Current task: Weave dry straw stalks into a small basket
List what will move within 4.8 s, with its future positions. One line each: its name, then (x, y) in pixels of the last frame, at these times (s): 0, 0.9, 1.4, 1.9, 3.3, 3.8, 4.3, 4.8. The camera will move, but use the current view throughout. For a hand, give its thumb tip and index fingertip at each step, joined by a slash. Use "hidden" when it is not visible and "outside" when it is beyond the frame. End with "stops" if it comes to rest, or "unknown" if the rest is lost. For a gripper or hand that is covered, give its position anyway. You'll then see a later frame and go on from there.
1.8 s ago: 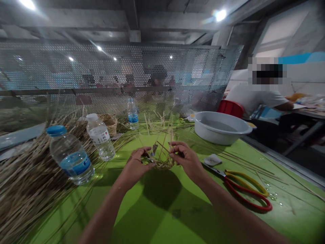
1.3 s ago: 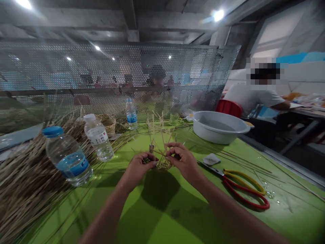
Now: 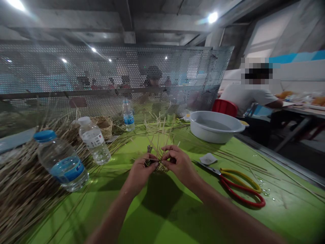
small half-woven straw basket: (160, 163) (159, 164) (159, 164) (153, 158) (160, 162) stops
silver metal clip: (149, 149) (149, 149) (148, 148) (143, 144) (152, 148) stops
left hand: (159, 163)/(158, 162) (160, 160)/(157, 163) (160, 160)/(157, 161) (149, 155)/(145, 155) (160, 161)/(156, 161) (161, 161)/(156, 163) (160, 161)/(156, 162) (159, 158)/(158, 161)
right hand: (164, 161)/(163, 163) (164, 162)/(162, 163) (163, 161)/(161, 162) (167, 153)/(167, 152) (161, 162)/(164, 164) (162, 162)/(166, 164) (161, 163)/(163, 165) (159, 163)/(163, 164)

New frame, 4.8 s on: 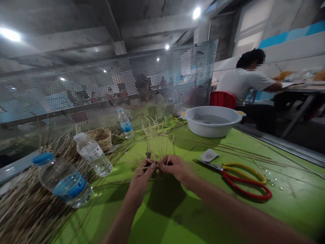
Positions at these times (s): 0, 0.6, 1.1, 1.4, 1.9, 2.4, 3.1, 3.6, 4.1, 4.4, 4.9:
small half-woven straw basket: (158, 167) (158, 168) (158, 167) (160, 166) (160, 166) (160, 166) (163, 165) (164, 164) (160, 166) (160, 167) (162, 168)
silver metal clip: (148, 155) (149, 155) (148, 155) (150, 155) (150, 156) (151, 155) (153, 153) (155, 153) (151, 154) stops
right hand: (157, 169)/(163, 168) (158, 167)/(162, 167) (158, 164)/(161, 166) (160, 163)/(163, 165) (160, 164)/(163, 165) (160, 164)/(164, 165) (162, 159)/(166, 162) (163, 157)/(168, 161) (159, 164)/(161, 165) (160, 165)/(162, 166) (161, 164)/(164, 164)

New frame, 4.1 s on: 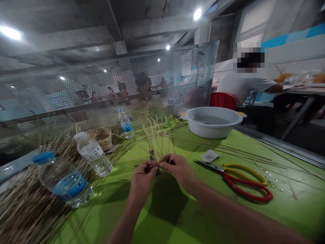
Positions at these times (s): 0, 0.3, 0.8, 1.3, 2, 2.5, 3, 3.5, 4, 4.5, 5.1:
small half-woven straw basket: (160, 166) (160, 168) (163, 168) (161, 168) (158, 170) (156, 172) (157, 172) (156, 174) (155, 174) (162, 173) (163, 170)
silver metal clip: (151, 154) (151, 153) (151, 154) (149, 155) (145, 160) (143, 163) (141, 164) (140, 164) (140, 166) (146, 163) (149, 160)
right hand: (159, 164)/(161, 165) (161, 165)/(162, 166) (162, 164)/(164, 164) (162, 168)/(164, 166) (165, 173)/(163, 170) (165, 175)/(162, 171) (163, 177)/(162, 174) (162, 179)/(163, 176) (163, 179)/(164, 177) (160, 167)/(164, 166) (159, 165)/(164, 165)

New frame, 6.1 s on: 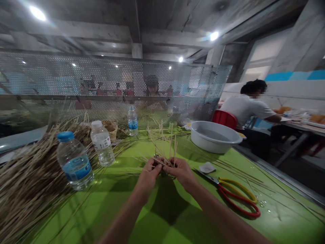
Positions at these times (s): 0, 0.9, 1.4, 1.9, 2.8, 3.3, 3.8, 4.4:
small half-woven straw basket: (166, 169) (169, 170) (168, 172) (171, 170) (181, 158) (182, 160) (182, 158) (176, 159)
metal clip with blue tip: hidden (165, 170) (161, 172) (156, 166) (123, 176) stops
silver metal clip: (156, 157) hidden hidden hidden (170, 147) (172, 146) (174, 147) (171, 145)
left hand: (165, 164)/(164, 162) (154, 166)/(159, 158) (162, 168)/(162, 168) (154, 160)/(153, 163) (165, 183)/(164, 179) (180, 163)/(178, 157) (184, 156)/(179, 156) (171, 151)/(169, 157)
right hand: (162, 168)/(165, 167) (167, 165)/(172, 166) (165, 170)/(170, 169) (165, 167)/(170, 167) (185, 149)/(188, 150) (185, 149)/(188, 152) (181, 150)/(183, 153) (179, 151)/(177, 153)

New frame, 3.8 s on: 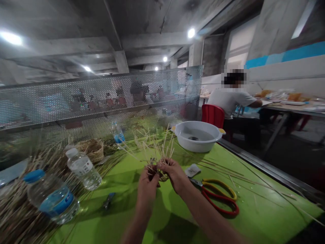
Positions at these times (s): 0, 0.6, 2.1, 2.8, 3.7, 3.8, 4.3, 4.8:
small half-woven straw basket: (160, 173) (154, 175) (151, 177) (151, 176) (155, 178) stops
silver metal clip: (152, 162) (149, 161) (143, 162) (143, 162) (149, 160) stops
left hand: (161, 171)/(159, 170) (149, 168)/(149, 173) (151, 171)/(152, 172) (150, 170)/(152, 173) (154, 173)/(155, 175) stops
right hand: (157, 165)/(162, 166) (154, 168)/(155, 169) (153, 171)/(158, 174) (153, 172)/(156, 173) (152, 172)/(158, 172) stops

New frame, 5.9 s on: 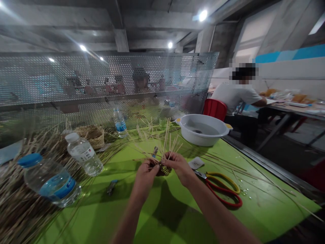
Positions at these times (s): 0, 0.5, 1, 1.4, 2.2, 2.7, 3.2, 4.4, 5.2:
small half-woven straw basket: (162, 169) (162, 170) (162, 169) (163, 168) (156, 163) (156, 164) (157, 164) (158, 168) (160, 167)
left hand: (163, 164)/(159, 165) (163, 164)/(158, 166) (163, 163)/(161, 166) (162, 162)/(161, 163) (153, 159)/(152, 161) (152, 159)/(150, 160) (152, 159)/(151, 161) (157, 161)/(156, 165) (158, 159)/(157, 162)

